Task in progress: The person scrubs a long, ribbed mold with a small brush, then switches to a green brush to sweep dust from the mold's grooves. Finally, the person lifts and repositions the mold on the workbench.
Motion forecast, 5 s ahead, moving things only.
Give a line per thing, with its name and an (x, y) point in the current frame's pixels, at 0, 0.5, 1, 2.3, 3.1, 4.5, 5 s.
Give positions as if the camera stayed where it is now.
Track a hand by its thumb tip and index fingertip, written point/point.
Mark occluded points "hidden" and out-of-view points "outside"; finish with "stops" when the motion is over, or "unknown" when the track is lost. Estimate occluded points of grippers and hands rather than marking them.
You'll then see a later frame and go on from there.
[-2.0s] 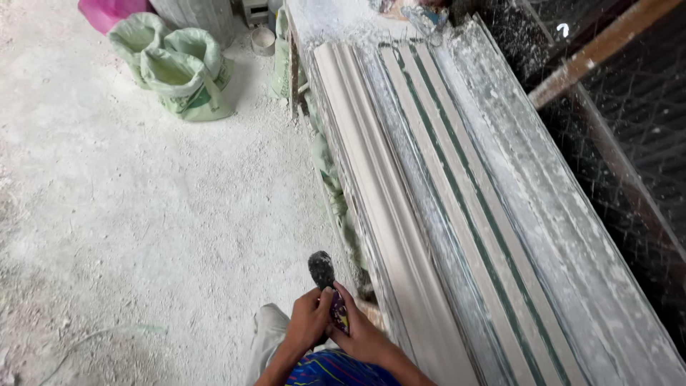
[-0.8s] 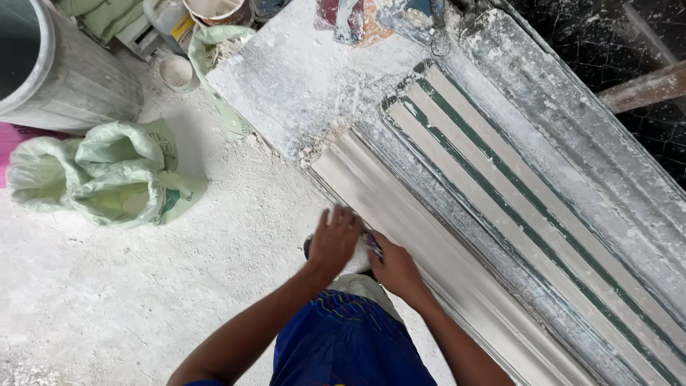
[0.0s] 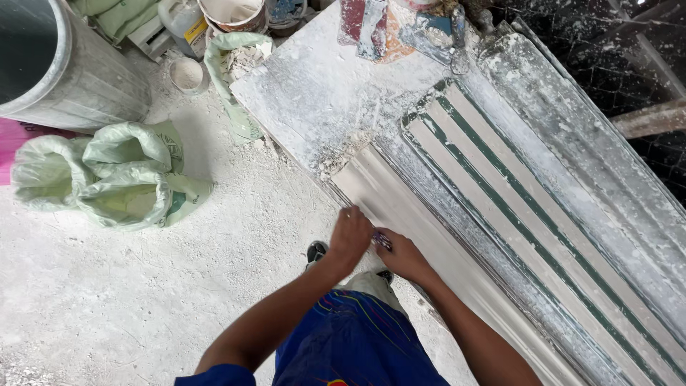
putty knife with purple handle: (377, 237) (367, 224) (376, 217) (349, 206) (369, 220) (361, 216) (375, 227)
left hand: (345, 227)/(344, 215) (346, 218)/(344, 212) (361, 256)/(360, 228) (315, 204)/(332, 193) (352, 202)/(367, 204) (347, 205)/(365, 215) (361, 217)/(376, 222)
right hand: (371, 240)/(367, 224) (369, 236)/(367, 220) (383, 224)/(379, 220) (415, 293)/(401, 287) (422, 296)/(432, 322) (410, 291)/(432, 315) (415, 290)/(434, 316)

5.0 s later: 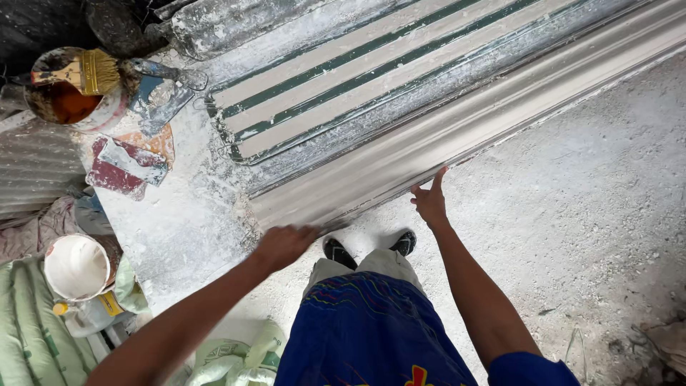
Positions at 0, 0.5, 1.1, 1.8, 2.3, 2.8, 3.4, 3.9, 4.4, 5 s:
putty knife with purple handle: (325, 228) (351, 222) (349, 226) (294, 253) (298, 231) (320, 240) (309, 239) (327, 234) (329, 236) (340, 224)
left hand: (311, 241)/(321, 226) (324, 237)/(332, 226) (328, 241)/(336, 233) (279, 268)/(290, 247) (281, 248)/(277, 234) (306, 256)/(309, 243) (297, 247)/(302, 237) (307, 250)/(313, 237) (324, 245)/(328, 232) (322, 237)/(327, 228)
right hand: (414, 188)/(449, 171) (416, 193)/(449, 176) (408, 199)/(441, 181) (409, 202)/(442, 188) (401, 208)/(432, 197) (390, 222)/(385, 224) (384, 227)/(382, 223) (384, 227)/(381, 223) (380, 230)/(374, 226) (378, 230)/(372, 227)

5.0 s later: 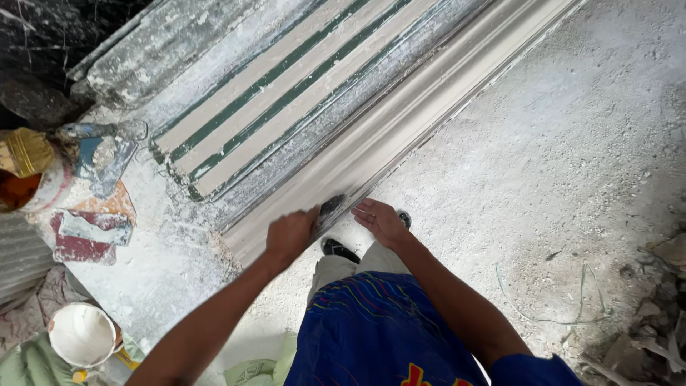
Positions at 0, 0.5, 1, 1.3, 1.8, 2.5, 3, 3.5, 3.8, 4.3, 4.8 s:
putty knife with purple handle: (326, 209) (328, 216) (331, 219) (329, 225) (315, 240) (338, 215) (338, 211) (360, 196) (335, 214) (309, 202) (213, 262)
left hand: (311, 227)/(314, 216) (318, 234)/(319, 222) (321, 231)/(322, 219) (327, 237)/(326, 223) (292, 267)/(301, 243) (312, 240)/(319, 227) (314, 235)/(322, 217) (336, 220)/(342, 205) (311, 235)/(315, 219) (299, 228)/(287, 212) (235, 268)/(230, 275)
right hand: (370, 205)/(365, 203) (399, 184)/(419, 167) (389, 182)/(409, 160) (393, 176)/(415, 153) (392, 175)/(415, 155) (399, 177)/(407, 153) (393, 179)/(410, 152) (392, 183)/(403, 158) (396, 175)/(404, 152) (398, 180)/(397, 171) (381, 188)/(380, 183)

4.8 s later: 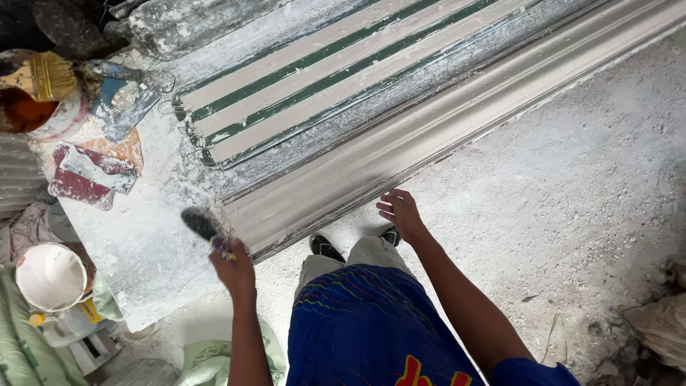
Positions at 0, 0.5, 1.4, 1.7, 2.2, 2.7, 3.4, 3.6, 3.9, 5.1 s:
putty knife with purple handle: (210, 235) (195, 222) (303, 247) (296, 247) (287, 251) (356, 182) (402, 144) (395, 153) (426, 140) (433, 154)
long ribbed mold with white plaster: (466, 114) (453, 112) (476, 96) stops
left hand: (232, 245)/(224, 251) (225, 228)/(215, 231) (288, 273)/(284, 253) (269, 271)/(281, 254) (276, 270)/(276, 249) (344, 201)/(346, 184) (386, 155)/(385, 145) (388, 157)/(393, 145) (412, 146)/(412, 142) (397, 178)/(407, 159)
right hand: (391, 197)/(390, 192) (380, 195)/(374, 195) (410, 207)/(409, 201) (410, 212)/(407, 206) (405, 213)/(401, 208) (420, 194)/(419, 187) (470, 137)/(495, 117) (460, 135)/(499, 111) (458, 145)/(494, 122) (454, 149)/(490, 124)

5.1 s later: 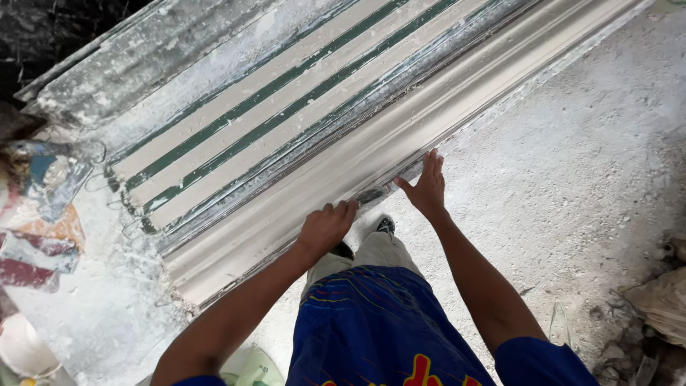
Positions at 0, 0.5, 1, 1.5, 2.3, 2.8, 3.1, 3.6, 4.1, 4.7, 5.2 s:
putty knife with purple handle: (364, 198) (356, 207) (339, 216) (344, 211) (349, 211) (376, 194) (360, 203) (351, 199) (335, 210) (292, 244) (331, 207)
left hand: (329, 225)/(338, 205) (339, 221)/(347, 200) (327, 231)/(336, 210) (319, 235)/(329, 215) (332, 227)/(341, 207) (346, 218)/(355, 201) (337, 221)/(341, 207) (340, 216)/(342, 203) (321, 223)/(328, 210) (297, 250)/(302, 234) (324, 217)/(324, 209)
right hand: (395, 179)/(430, 152) (396, 184)/(424, 154) (398, 184)/(426, 153) (399, 184)/(426, 155) (399, 183)/(427, 154) (397, 187)/(426, 159) (395, 189)/(423, 160) stops

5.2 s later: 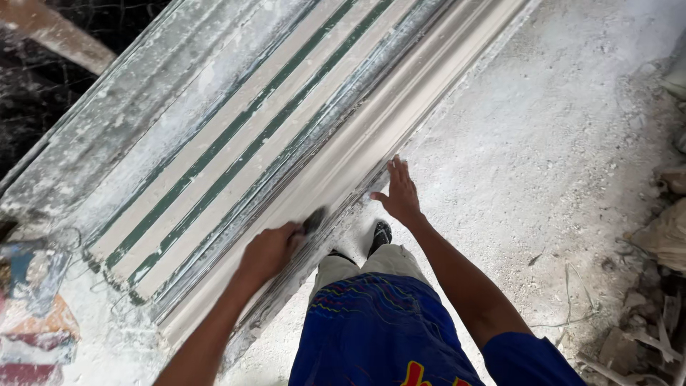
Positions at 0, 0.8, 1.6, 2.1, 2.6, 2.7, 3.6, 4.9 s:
putty knife with purple handle: (308, 226) (344, 197) (396, 153) (347, 187) (405, 97) (357, 132) (396, 126) outside
left hand: (302, 238)/(302, 230) (342, 207)/(341, 195) (387, 174)/(385, 162) (324, 216)/(333, 191) (392, 112)/(393, 103) (354, 144)/(346, 146) (385, 142)/(386, 124) outside
right hand: (372, 197)/(393, 162) (370, 199)/(391, 164) (380, 195)/(396, 162) (371, 179)/(387, 149) (468, 69)/(485, 42) (464, 65)/(480, 37) (459, 64)/(480, 36) outside

